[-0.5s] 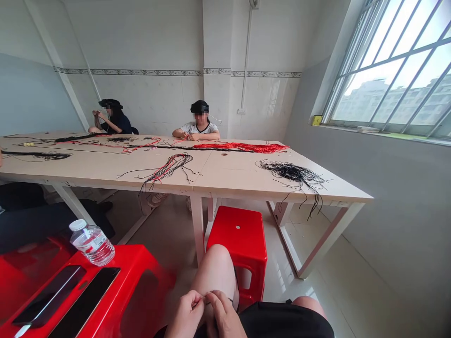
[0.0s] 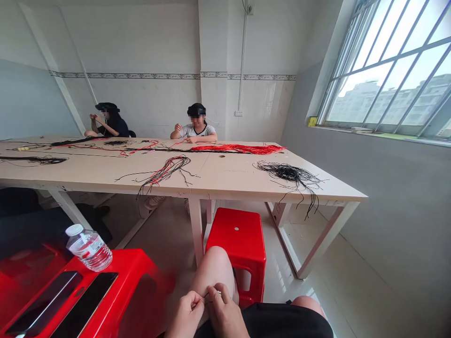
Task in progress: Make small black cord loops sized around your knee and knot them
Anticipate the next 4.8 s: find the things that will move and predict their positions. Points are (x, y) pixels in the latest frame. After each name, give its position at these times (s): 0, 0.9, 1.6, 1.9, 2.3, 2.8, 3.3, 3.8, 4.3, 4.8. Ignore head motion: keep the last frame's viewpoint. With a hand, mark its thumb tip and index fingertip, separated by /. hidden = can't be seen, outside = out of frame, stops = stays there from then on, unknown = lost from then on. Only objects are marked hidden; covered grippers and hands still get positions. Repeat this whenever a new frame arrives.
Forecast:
black cord strand: (206, 298) (219, 304) (221, 299) (218, 296) (215, 295) (226, 297) (220, 297) (225, 303) (225, 301) (223, 300)
left hand: (203, 298)/(201, 310) (205, 297)/(204, 311) (211, 296)/(209, 305) stops

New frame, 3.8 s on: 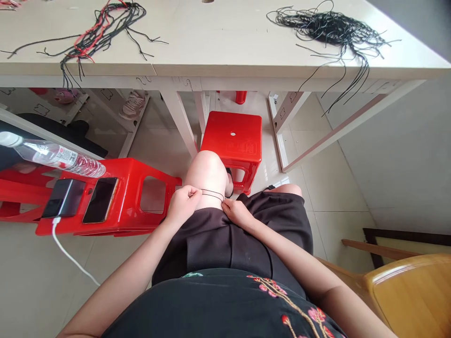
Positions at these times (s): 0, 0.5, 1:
right hand: (222, 204)/(222, 210) (240, 204)/(249, 191) (227, 191)/(225, 189)

